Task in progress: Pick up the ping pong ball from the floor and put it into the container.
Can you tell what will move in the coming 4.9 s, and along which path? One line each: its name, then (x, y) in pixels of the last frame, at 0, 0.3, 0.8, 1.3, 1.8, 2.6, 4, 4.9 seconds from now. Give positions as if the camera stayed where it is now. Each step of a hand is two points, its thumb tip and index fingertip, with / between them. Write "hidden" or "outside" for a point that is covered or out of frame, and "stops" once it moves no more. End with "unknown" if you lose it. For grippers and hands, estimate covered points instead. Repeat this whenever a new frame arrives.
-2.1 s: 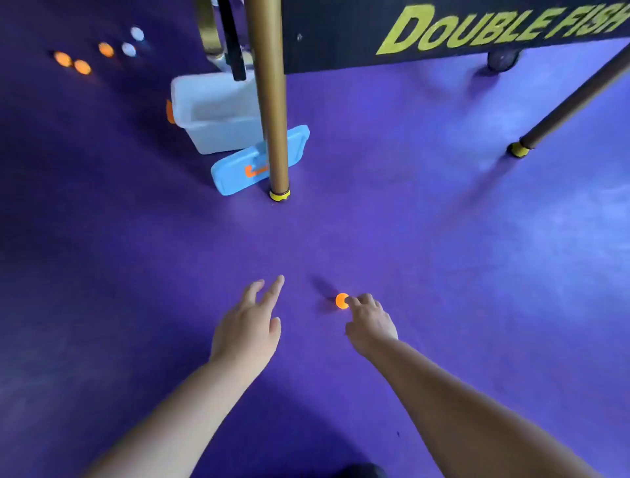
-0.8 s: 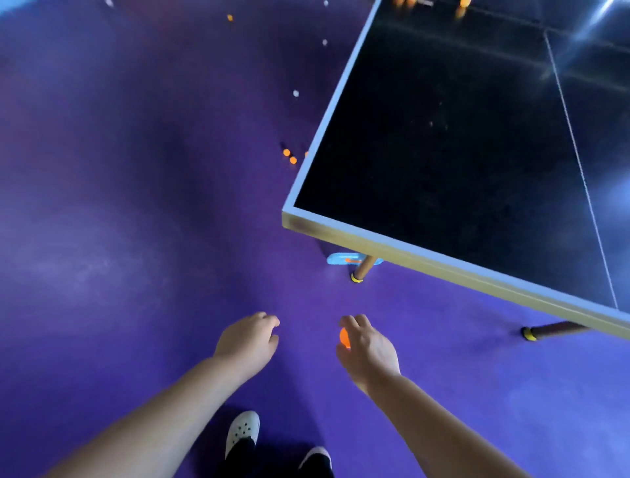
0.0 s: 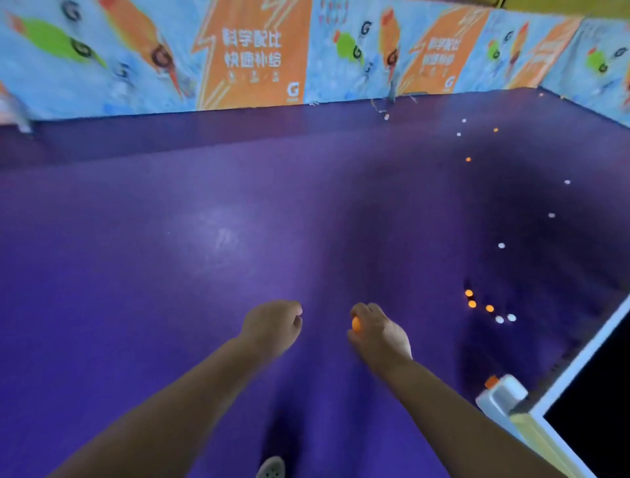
orange ping pong ball: (356, 323) (281, 269) (207, 207) (248, 161) (319, 119) (456, 170) (536, 283) (494, 364)
left hand: (293, 314)/(290, 320) (207, 277)/(212, 281) (145, 224)/(148, 229) (206, 168)/(207, 174) (276, 113)/(276, 119) (432, 134)/(430, 140) (554, 248)/(544, 244) (509, 319)/(504, 317)
right hand: (354, 327)/(353, 315) (276, 269)/(282, 266) (206, 206)/(206, 205) (245, 159)/(245, 160) (315, 114)/(318, 118) (455, 168)/(455, 171) (531, 281)/(533, 284) (497, 362)/(502, 372)

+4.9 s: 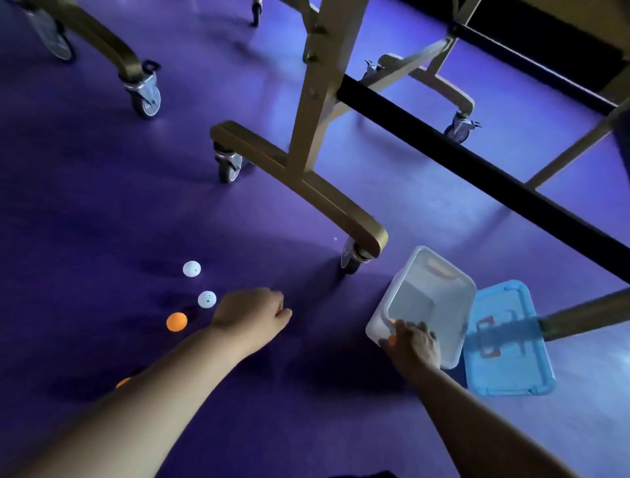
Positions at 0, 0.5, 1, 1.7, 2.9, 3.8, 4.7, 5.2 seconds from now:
clear plastic container with orange latches: (425, 306) (377, 332) (208, 269) outside outside outside stops
orange ping pong ball: (391, 340) (384, 336) (185, 264) outside outside outside hidden hidden
orange ping pong ball: (170, 382) (170, 382) (170, 382) hidden (69, 403) (66, 387) hidden hidden
orange ping pong ball: (124, 382) (124, 382) (124, 382) (124, 382) hidden (65, 414) (39, 423) hidden
orange ping pong ball: (176, 321) (176, 321) (176, 321) (176, 321) (176, 321) (152, 325) (32, 320) outside
left hand: (290, 301)/(274, 308) (262, 336)/(255, 340) (122, 305)/(90, 323) outside outside outside outside outside
right hand: (384, 333)/(396, 321) (344, 393)/(351, 384) (187, 368)/(181, 359) (76, 377)/(88, 379) (120, 372)/(130, 351) (100, 332)/(109, 314) outside (185, 317)/(181, 296)

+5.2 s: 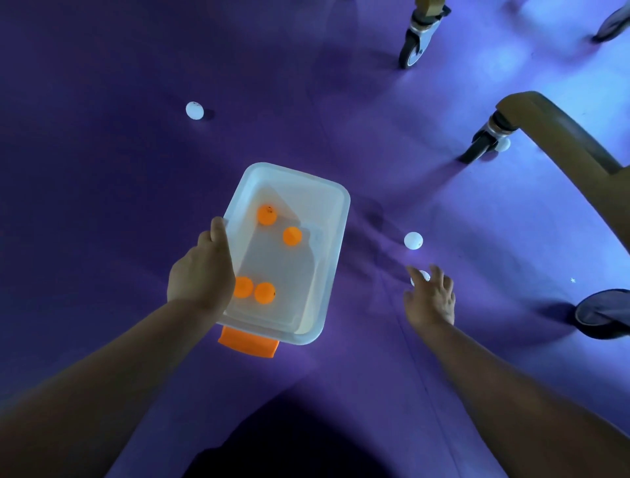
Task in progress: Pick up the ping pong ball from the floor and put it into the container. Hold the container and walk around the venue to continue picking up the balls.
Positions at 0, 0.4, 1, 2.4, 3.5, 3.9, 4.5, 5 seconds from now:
clear plastic container with orange latches: (282, 255) (282, 255) (281, 254) (314, 252) (72, 85) (63, 66) (73, 70) outside
orange ping pong ball: (265, 293) (273, 289) (275, 317) hidden hidden hidden hidden hidden
white ping pong ball: (420, 278) (389, 252) (260, 235) (301, 226) (76, 90) (24, 60) (37, 62) outside
white ping pong ball: (413, 240) (413, 240) hidden (324, 228) (128, 101) (119, 97) (116, 96) outside
white ping pong ball: (195, 110) (195, 110) (195, 110) (195, 110) (195, 110) (194, 108) (133, 29) outside
left hand: (216, 254)/(214, 219) (216, 253)/(212, 217) (216, 252)/(215, 220) (232, 240)/(244, 190) outside/(1, 79) outside (17, 79)/(9, 77) outside
right hand: (412, 293)/(411, 269) (381, 260)/(389, 240) (392, 240)/(387, 243) (352, 188)/(341, 201) (174, 82)/(164, 88) (180, 97)/(176, 88) (101, 16)/(104, 0) outside

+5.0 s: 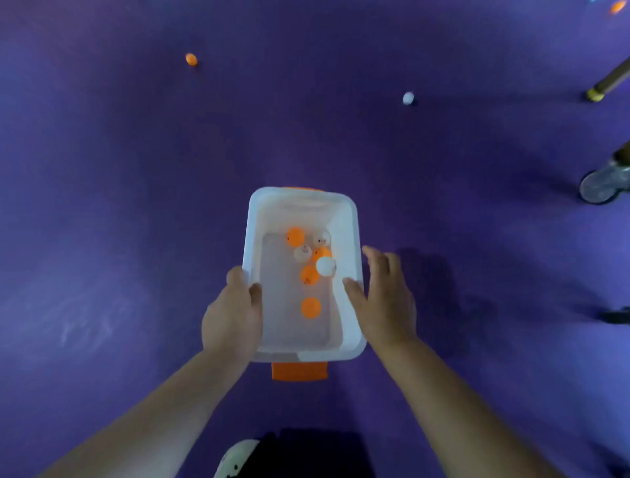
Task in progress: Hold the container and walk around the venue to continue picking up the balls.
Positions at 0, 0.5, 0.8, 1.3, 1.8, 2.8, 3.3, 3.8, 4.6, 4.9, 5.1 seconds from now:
clear plastic container with orange latches: (303, 276) hidden hidden hidden hidden outside outside outside outside outside outside
white ping pong ball: (302, 254) hidden hidden hidden hidden outside outside outside outside outside outside
white ping pong ball: (321, 239) hidden hidden hidden hidden hidden outside outside outside outside outside
white ping pong ball: (326, 266) hidden hidden hidden hidden outside outside outside outside outside outside

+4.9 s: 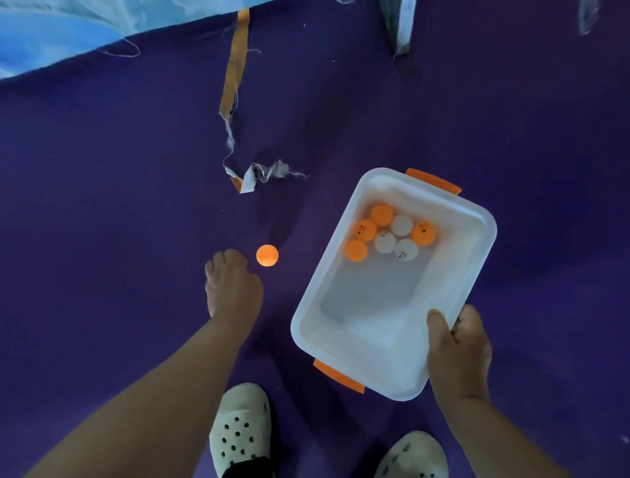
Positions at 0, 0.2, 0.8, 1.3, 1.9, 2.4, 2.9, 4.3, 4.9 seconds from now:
clear plastic container with orange latches: (394, 283) (395, 282) (534, 314) hidden hidden hidden outside outside outside
white ping pong ball: (385, 241) (384, 244) (517, 267) hidden hidden hidden hidden hidden hidden
white ping pong ball: (402, 225) (400, 227) (550, 229) hidden hidden hidden hidden hidden hidden
white ping pong ball: (407, 249) (405, 252) (548, 302) hidden hidden hidden hidden hidden hidden
orange ping pong ball: (267, 255) (271, 256) (540, 350) hidden hidden hidden outside hidden hidden
left hand: (238, 277)/(240, 260) (272, 265)/(266, 241) (484, 366)/(506, 245) unknown
right hand: (435, 310)/(437, 324) (438, 311)/(441, 327) outside unknown

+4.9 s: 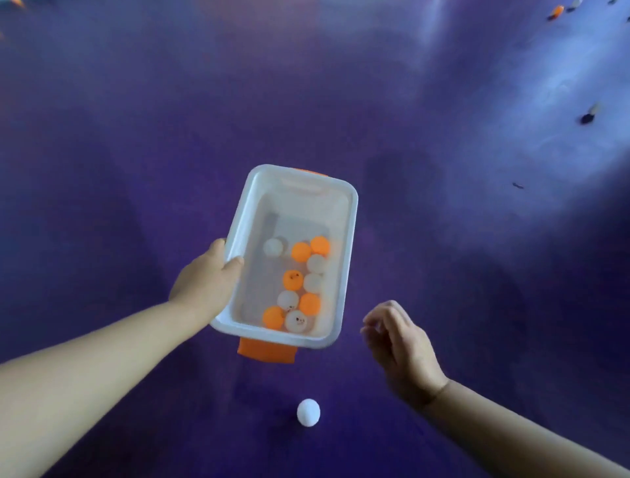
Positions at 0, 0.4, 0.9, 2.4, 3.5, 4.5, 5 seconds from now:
clear plastic container with orange latches: (287, 257) (223, 272) (256, 272) (276, 254) outside outside outside
white ping pong ball: (274, 247) (214, 289) (243, 307) (245, 300) hidden hidden hidden
white ping pong ball: (308, 412) (305, 414) (266, 268) hidden hidden hidden hidden
orange ping pong ball: (342, 227) (342, 227) (342, 227) (287, 239) outside (588, 303) (563, 300)
left hand: (237, 253)/(230, 264) (171, 281)/(167, 283) (209, 272)/(204, 282) (227, 251)/(223, 258) outside outside (610, 325)/(605, 320)
right hand: (364, 325)/(367, 326) (302, 425)/(292, 406) (264, 251)/(268, 236) (288, 231)/(280, 213) outside outside outside

